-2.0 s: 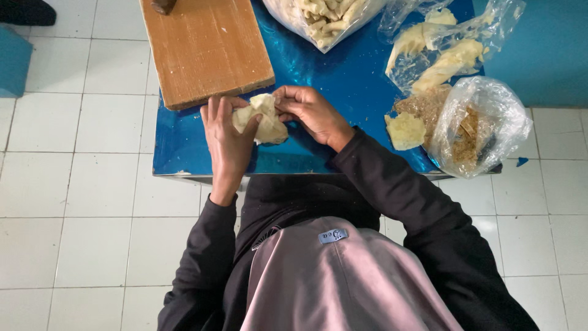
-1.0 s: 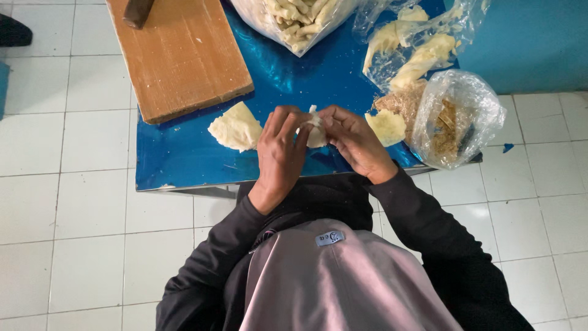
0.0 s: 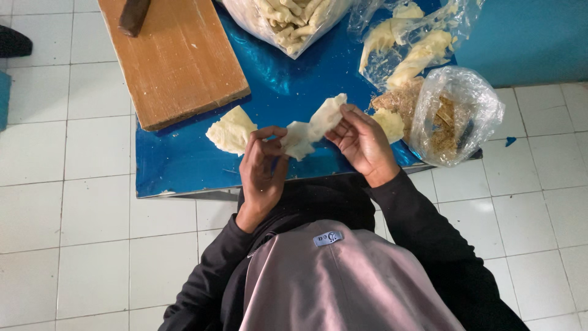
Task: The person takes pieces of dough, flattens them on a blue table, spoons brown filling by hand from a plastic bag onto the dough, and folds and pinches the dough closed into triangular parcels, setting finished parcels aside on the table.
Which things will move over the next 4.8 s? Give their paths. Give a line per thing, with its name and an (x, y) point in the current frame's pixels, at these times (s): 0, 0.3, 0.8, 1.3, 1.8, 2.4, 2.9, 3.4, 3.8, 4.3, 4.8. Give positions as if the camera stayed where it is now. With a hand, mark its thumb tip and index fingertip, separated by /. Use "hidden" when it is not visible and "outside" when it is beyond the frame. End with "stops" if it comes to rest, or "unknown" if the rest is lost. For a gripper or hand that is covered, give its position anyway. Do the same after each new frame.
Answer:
thin pale dough wrapper: (327, 115) (363, 89) (305, 127) (305, 127) (305, 127) (303, 131) (311, 131) stops
small torn dough piece: (296, 141) (280, 142) (292, 137) (309, 135) (313, 135) (310, 138) hidden hidden hidden hidden hidden
left hand: (286, 156)/(279, 152) (276, 154)/(267, 154) (285, 151)/(276, 145) (304, 149)/(285, 119) (306, 150)/(278, 107) (281, 154)/(289, 140) (301, 146)/(287, 135) (288, 141)/(285, 124) (290, 139)/(288, 123) (302, 146)/(297, 139) (296, 142)/(283, 131)
right hand: (349, 110)/(342, 110) (374, 81)/(371, 82) (320, 131)/(310, 123) (314, 133)/(316, 131) (308, 131)/(313, 126) (310, 137)/(307, 127) (352, 95)/(342, 90) (390, 47)/(385, 50) (393, 61)/(367, 73) (332, 119)/(311, 109) (341, 118)/(316, 110)

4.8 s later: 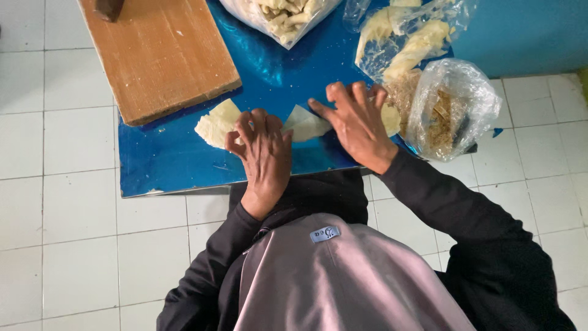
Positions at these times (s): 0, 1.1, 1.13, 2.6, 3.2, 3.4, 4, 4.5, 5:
left hand: (289, 135)/(276, 124) (279, 133)/(279, 119) (279, 134)/(278, 120) (290, 126)/(283, 105) (300, 144)/(294, 116) (297, 136)/(296, 118) (293, 127)/(292, 115) (299, 137)/(297, 117) (293, 121)/(297, 118)
right hand: (335, 111)/(310, 103) (449, 101)/(440, 101) (448, 102)/(439, 103) (311, 123)/(313, 119) (338, 128)/(309, 123) (339, 141)/(322, 127) (343, 146)/(326, 127) (317, 134)/(308, 122) (310, 117)/(311, 114)

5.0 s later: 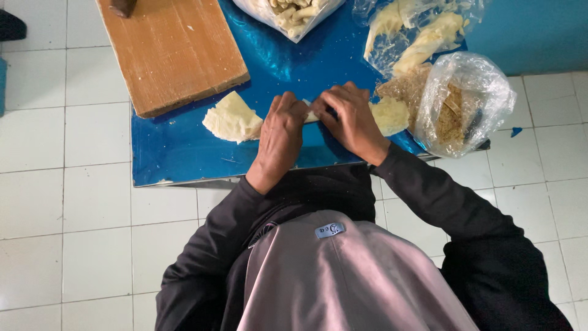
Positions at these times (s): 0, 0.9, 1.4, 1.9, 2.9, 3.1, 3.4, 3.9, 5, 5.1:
thin pale dough wrapper: (311, 113) (309, 112) (308, 110) (305, 105) (292, 45) (284, 26) hidden hidden hidden hidden
thin translucent dough wrapper: hidden hidden hidden hidden hidden hidden (234, 119) (256, 99) (245, 101) (244, 102)
left hand: (301, 116)/(305, 113) (302, 117)/(301, 115) (298, 124)/(301, 113) (296, 114)/(296, 105) (222, 118)/(213, 109) (219, 114)/(213, 112) (222, 100)/(219, 98) (257, 106)/(244, 98) (256, 102)/(242, 105) (250, 101)/(240, 106)
right hand: (318, 113)/(319, 109) (311, 115)/(315, 113) (312, 115)/(310, 110) (320, 116)/(309, 103) (300, 50)/(302, 18) (277, 34)/(280, 10) (233, 129)/(237, 108) (271, 93)/(266, 95) (257, 103)/(255, 103) (255, 105)/(252, 104)

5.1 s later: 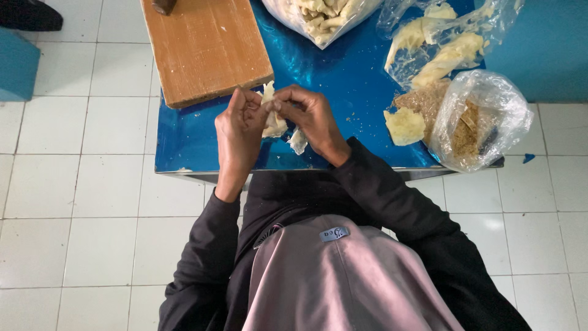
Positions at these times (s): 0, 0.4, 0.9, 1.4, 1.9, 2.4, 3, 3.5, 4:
ragged dough scrap: (298, 141) (298, 141) (298, 141) (298, 141) (298, 141) (298, 141) (335, 111) (332, 123) (339, 124)
thin translucent dough wrapper: (269, 99) (267, 103) (267, 105) (287, 99) (357, 88) (336, 115) stops
pale dough sheet: hidden hidden hidden (246, 102) (240, 108) (265, 118) (261, 115) stops
left hand: (270, 103)/(260, 106) (264, 101)/(259, 108) (251, 97)/(255, 108) (221, 99)/(237, 97) (238, 96)/(238, 92) (247, 104)/(241, 90) (266, 114)/(244, 89) (323, 135)/(322, 116) (326, 138)/(327, 115)
right hand: (274, 106)/(272, 106) (272, 107)/(272, 109) (282, 101)/(279, 103) (317, 93)/(299, 91) (391, 80)/(376, 77) (315, 136)/(306, 125) (332, 114)/(333, 96) (337, 130)/(338, 109) (407, 79)/(385, 75)

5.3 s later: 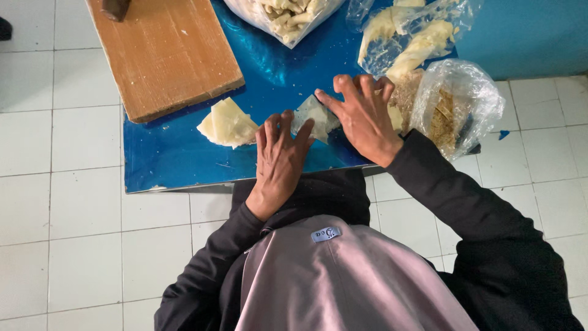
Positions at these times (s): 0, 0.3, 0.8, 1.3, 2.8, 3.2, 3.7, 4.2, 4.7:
left hand: (311, 141)/(310, 119) (311, 137)/(310, 119) (295, 127)/(284, 116) (287, 126)/(285, 122) (305, 123)/(306, 110) (304, 126)/(308, 114) (312, 140)/(313, 120) (302, 118)/(304, 109) (307, 124)/(306, 121)
right hand: (341, 106)/(317, 96) (337, 108)/(316, 99) (460, 125)/(450, 125) (428, 130)/(428, 127) (350, 147)/(321, 141) (344, 136)/(330, 115) (329, 137)/(317, 122) (320, 113)/(319, 102) (315, 128)/(314, 122)

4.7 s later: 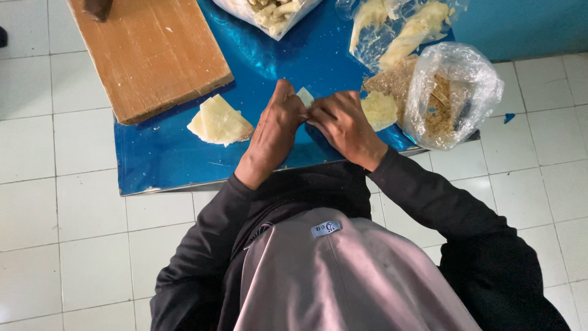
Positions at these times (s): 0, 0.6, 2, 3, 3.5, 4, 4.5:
thin translucent dough wrapper: (305, 105) (304, 103) (302, 88) hidden hidden hidden hidden
narrow dough scrap: hidden hidden hidden hidden (248, 115) (262, 145) (262, 145)
left hand: (302, 117)/(301, 114) (301, 114)/(302, 107) (259, 108)/(261, 87) (216, 117)/(206, 113) (230, 112)/(234, 108) (208, 119)/(199, 117) (209, 107)/(201, 104)
right hand: (310, 121)/(310, 115) (308, 108)/(312, 104) (323, 94)/(303, 76) unknown

